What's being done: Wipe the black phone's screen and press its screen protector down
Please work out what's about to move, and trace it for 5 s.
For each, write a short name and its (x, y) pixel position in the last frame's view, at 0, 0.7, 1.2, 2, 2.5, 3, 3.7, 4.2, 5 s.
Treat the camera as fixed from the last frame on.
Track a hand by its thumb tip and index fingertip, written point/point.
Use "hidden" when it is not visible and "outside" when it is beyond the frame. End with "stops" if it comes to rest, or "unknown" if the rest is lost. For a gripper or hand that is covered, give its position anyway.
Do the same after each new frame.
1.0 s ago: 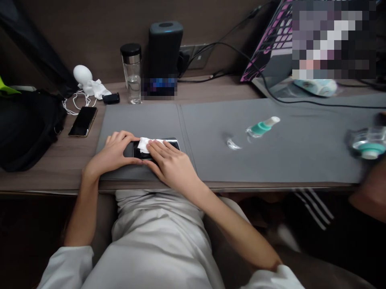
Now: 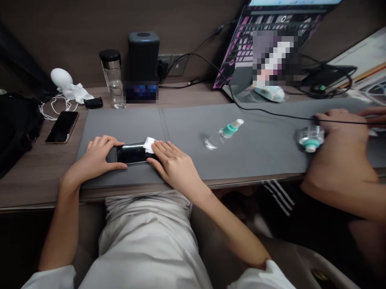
folded white wipe: (151, 145) (152, 150) (154, 153) (144, 149) (144, 158) (137, 154) (119, 160) (118, 162) (154, 161)
left hand: (128, 165)/(123, 147) (128, 166)/(126, 147) (128, 166)/(125, 147) (130, 166)/(126, 146) (132, 168)/(128, 147) (131, 168)/(128, 149) (127, 164)/(126, 138) stops
right hand: (149, 160)/(149, 147) (152, 163)/(150, 151) (153, 165)/(151, 155) (145, 165)/(145, 149) (143, 175)/(144, 160) (135, 172)/(135, 156) (117, 178)/(120, 163) (116, 177)/(117, 167) (161, 165)/(153, 161)

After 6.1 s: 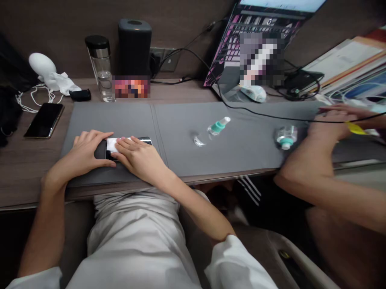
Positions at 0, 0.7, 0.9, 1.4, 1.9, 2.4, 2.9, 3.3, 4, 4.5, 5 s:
folded white wipe: (113, 145) (144, 146) (145, 157) (140, 145) (129, 143) (126, 152) stops
left hand: (119, 160)/(113, 134) (121, 164)/(120, 143) (122, 164)/(120, 143) (122, 165)/(121, 144) (121, 164)/(119, 144) (96, 137)/(99, 134) (71, 117)/(44, 109) (70, 117)/(45, 105) (61, 133)/(60, 126) (65, 136)/(47, 126) (72, 146)/(71, 135)
right hand: (113, 156)/(115, 148) (144, 155)/(143, 148) (142, 167)/(144, 158) (140, 159)/(140, 146) (123, 159)/(128, 145) (124, 162)/(124, 153) (125, 163)/(123, 153) stops

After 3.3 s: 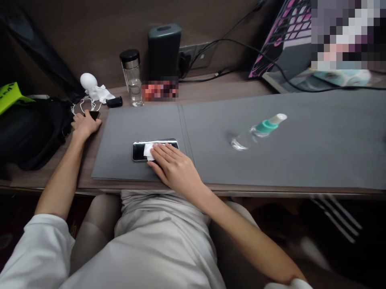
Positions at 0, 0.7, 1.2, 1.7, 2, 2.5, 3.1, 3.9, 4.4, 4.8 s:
folded white wipe: (150, 151) (151, 151) (150, 152) (150, 153) (149, 152) (150, 152) (161, 142) (135, 154) (132, 149) (133, 159)
left hand: (105, 120)/(88, 111) (99, 133)/(98, 128) (101, 136)/(89, 127) (106, 144)/(105, 135) (95, 135)/(81, 128) (114, 140)/(114, 131) (146, 162)/(144, 143) (139, 157)/(145, 133) (138, 163)/(140, 132) (138, 152)/(136, 127)
right hand: (150, 162)/(147, 153) (150, 163)/(149, 152) (151, 163)/(149, 152) (152, 164)/(149, 153) (151, 163)/(150, 153) (151, 163)/(147, 153) (159, 152)/(161, 142) (134, 170)/(135, 154) (130, 163)/(132, 150) (130, 173)/(132, 156)

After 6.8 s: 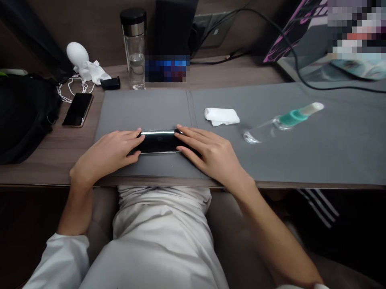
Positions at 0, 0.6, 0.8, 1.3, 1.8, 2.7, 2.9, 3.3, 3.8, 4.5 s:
left hand: (136, 152)/(144, 141) (137, 152)/(144, 140) (137, 152)/(144, 139) (136, 152)/(144, 142) (137, 152)/(144, 142) (137, 151)/(145, 141) (137, 151)/(146, 140) (138, 150)/(146, 141) (138, 150)/(145, 139) (143, 145)/(145, 134)
right hand: (180, 147)/(172, 136) (180, 146)/(172, 137) (180, 146)/(172, 136) (181, 146)/(173, 136) (181, 145)/(174, 135) (180, 147)/(172, 137) (176, 149)/(172, 136) (177, 148)/(173, 136) (179, 148)/(172, 136) (181, 142)/(181, 122)

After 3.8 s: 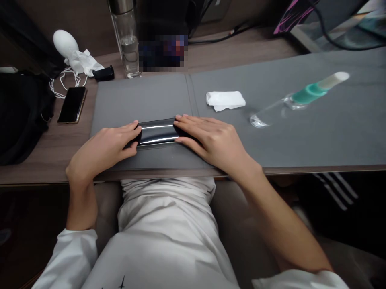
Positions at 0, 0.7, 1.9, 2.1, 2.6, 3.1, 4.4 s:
left hand: (135, 144)/(143, 132) (139, 137)/(142, 126) (141, 145)/(140, 131) stops
right hand: (178, 139)/(170, 126) (180, 132)/(180, 110) (178, 140)/(177, 114) (177, 140)/(176, 114) (177, 141)/(176, 114) (176, 141)/(175, 116) (177, 140)/(175, 119)

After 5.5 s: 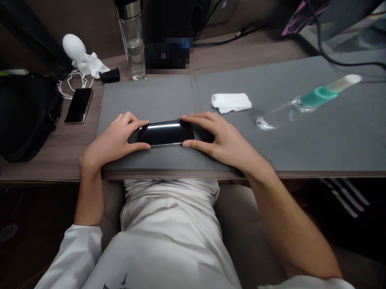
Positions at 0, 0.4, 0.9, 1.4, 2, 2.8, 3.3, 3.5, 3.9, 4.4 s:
left hand: (150, 147)/(151, 124) (150, 147)/(152, 123) (149, 146)/(152, 124) (152, 153)/(150, 124) (152, 151)/(145, 128) (150, 144)/(146, 120) (152, 134)/(142, 131) (152, 132)/(144, 131) (150, 129)/(149, 123) (154, 149)/(149, 121)
right hand: (181, 143)/(178, 121) (180, 143)/(174, 119) (181, 143)/(176, 121) (182, 144)/(174, 122) (179, 145)/(181, 119) (180, 141)/(186, 105) (186, 138)/(184, 116) (189, 135)/(185, 113) (194, 130)/(185, 106) (190, 131)/(184, 111)

